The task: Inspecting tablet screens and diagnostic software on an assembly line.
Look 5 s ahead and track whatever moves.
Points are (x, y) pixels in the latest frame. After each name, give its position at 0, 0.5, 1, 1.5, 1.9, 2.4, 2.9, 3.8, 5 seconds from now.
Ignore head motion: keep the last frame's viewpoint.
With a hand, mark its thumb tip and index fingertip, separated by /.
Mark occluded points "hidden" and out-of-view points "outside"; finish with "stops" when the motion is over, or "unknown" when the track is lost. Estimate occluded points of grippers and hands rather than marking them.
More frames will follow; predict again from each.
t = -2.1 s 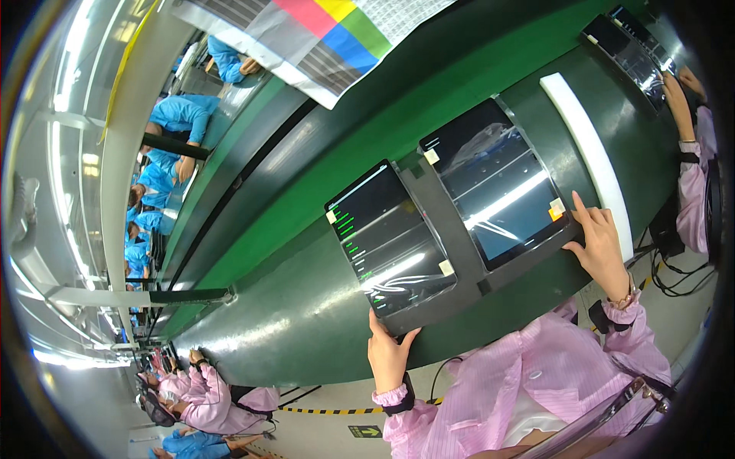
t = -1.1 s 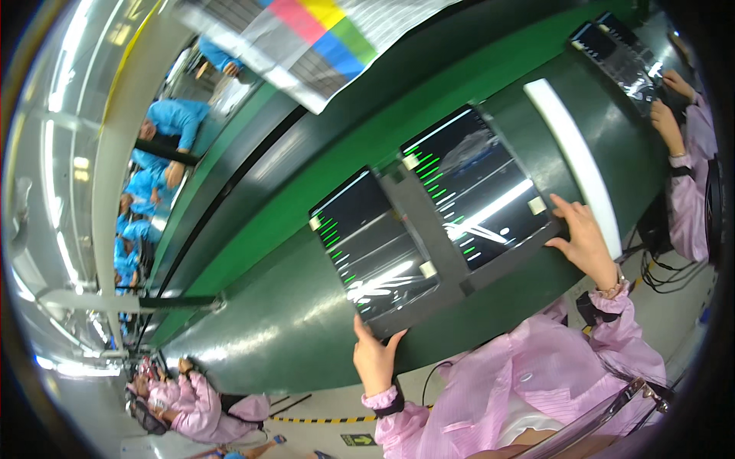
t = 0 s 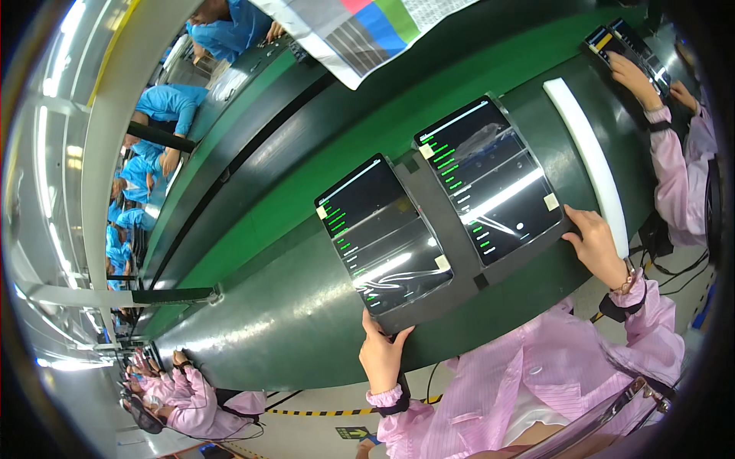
black tray carrying two tablets: (446, 218) (317, 177) (293, 164) (320, 128) stops
white foam strip: (596, 161) (596, 161) (596, 161) (593, 186) (585, 187) (487, 189) (487, 183) (489, 178) (489, 177)
left hand: (412, 332)/(365, 316) (305, 249)/(281, 234) (306, 146)/(297, 142) (338, 131)/(344, 138) (333, 166)/(349, 172) (396, 183)/(418, 171) (410, 189)/(425, 178) stops
right hand: (569, 241)/(571, 211) (387, 180)/(390, 175) (322, 168)/(324, 157) (500, 175)/(509, 136) (484, 188)/(480, 161) (425, 172)/(405, 162) (421, 176)/(405, 172) stops

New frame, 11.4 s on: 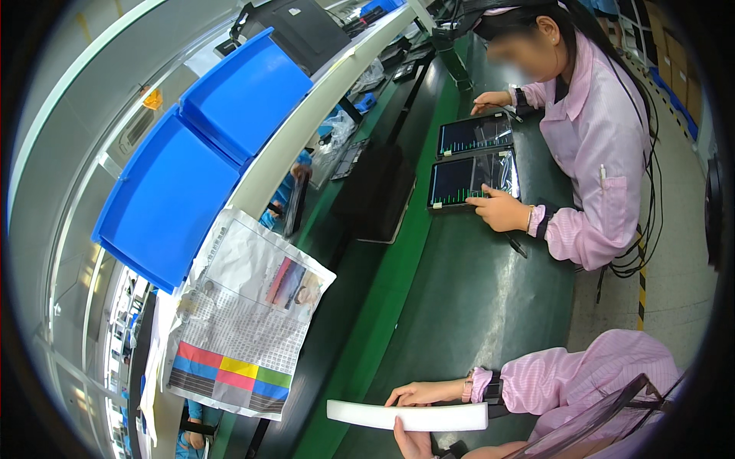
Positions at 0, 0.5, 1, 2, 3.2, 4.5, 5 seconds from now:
white foam strip: (408, 418) (409, 418) (408, 418) (409, 416) (409, 417) outside outside
black tablet tray: (474, 161) (474, 161) (474, 161) (474, 161) (474, 161) (453, 306) (446, 396)
right hand: (401, 409)/(388, 412) (402, 408)/(390, 411) (402, 410)/(389, 413) (401, 411)/(390, 413) (399, 411)/(389, 413) (467, 227)/(469, 227) (482, 319)/(476, 299)

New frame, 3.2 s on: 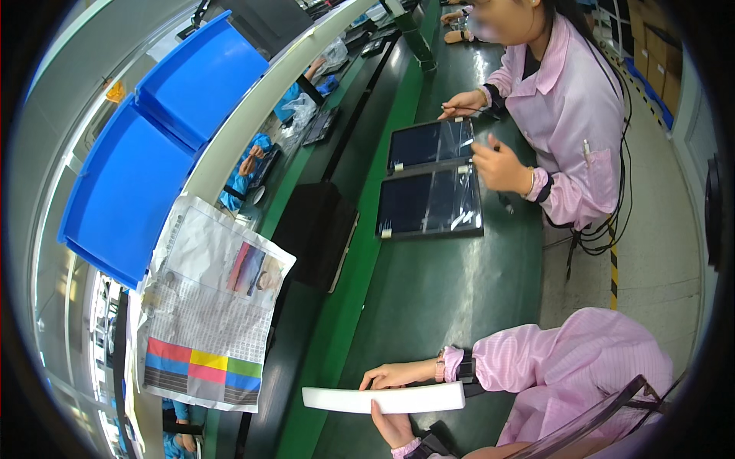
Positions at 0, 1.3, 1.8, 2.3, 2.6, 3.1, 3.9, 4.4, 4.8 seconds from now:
white foam strip: (384, 400) (387, 446) (390, 456) outside outside outside outside stops
black tablet tray: (431, 176) (420, 286) (418, 380) (410, 395) (412, 398) (416, 407) stops
black tablet with screen film: (430, 203) (430, 203) (430, 203) (430, 203) (430, 203) (430, 203) (430, 203) (407, 423) (407, 416)
left hand: (372, 406)/(378, 390) (388, 447)/(356, 449) unknown
right hand: (374, 394)/(365, 396) (431, 205)/(434, 205) (450, 297)/(443, 277) (469, 297)/(454, 285) (491, 293)/(476, 283) (480, 304)/(462, 287) (444, 416)/(432, 389) (446, 421)/(435, 400) (453, 411)/(443, 392)

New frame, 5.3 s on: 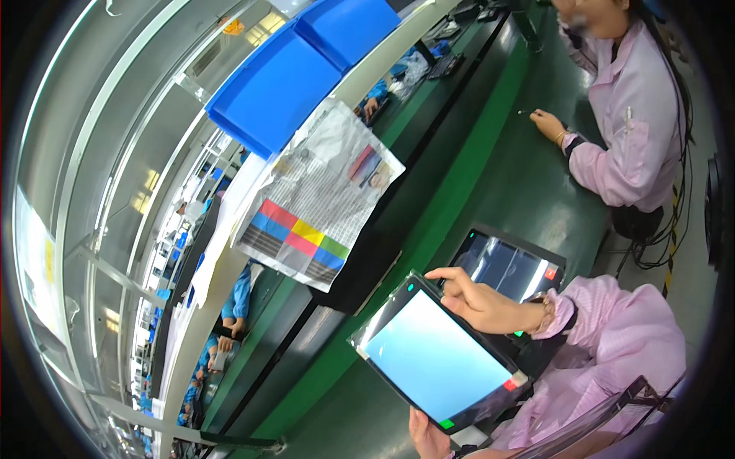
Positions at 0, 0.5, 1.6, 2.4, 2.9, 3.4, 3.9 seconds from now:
black tablet with screen film: (436, 351) (445, 352) (351, 260) (353, 259) (394, 293) (403, 300) (385, 304)
left hand: (420, 409)/(423, 390) (424, 415)/(427, 393) (384, 328)/(366, 306) (389, 328)/(367, 305) (375, 332)/(369, 314) (398, 350)/(380, 329) (449, 386)/(431, 375)
right hand: (447, 305)/(434, 276) (459, 320)/(445, 326) (380, 209)/(366, 239) (381, 209)/(369, 238) (425, 244)/(415, 271) (446, 242)/(441, 273) (446, 252)/(429, 288)

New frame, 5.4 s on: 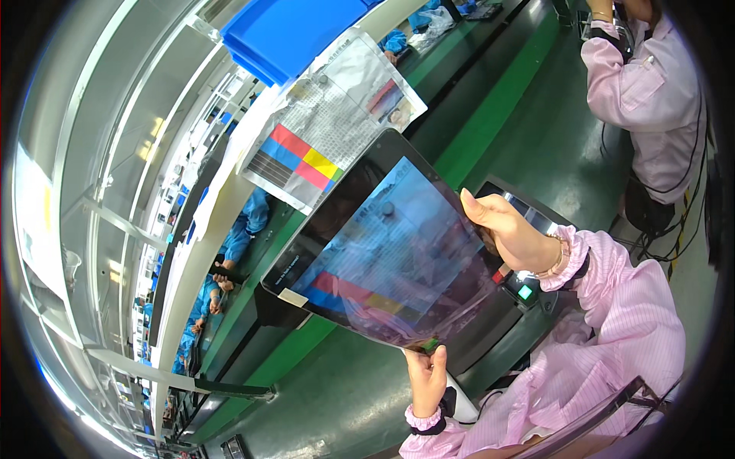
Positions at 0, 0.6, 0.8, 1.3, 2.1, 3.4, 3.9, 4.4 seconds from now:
white foam strip: (457, 399) (457, 399) (457, 399) (457, 399) (457, 399) (415, 359) (387, 340) (463, 288)
black tablet with screen film: (388, 247) (386, 261) (392, 254) (390, 253) (388, 253) (434, 308) (425, 309) (425, 309)
left hand: (440, 350)/(410, 330) (413, 360)/(426, 353) (412, 358)/(427, 353) (427, 353)/(418, 336) (428, 351)/(421, 338) (442, 369)/(419, 353) (426, 366)/(412, 342) (493, 311)/(480, 288)
right hand: (464, 195)/(438, 231) (479, 211)/(496, 254) (472, 210)/(479, 254) (462, 205)/(452, 246) (458, 206)/(437, 241) (451, 259)/(446, 280) (500, 269)/(487, 245) (521, 309)/(509, 287)

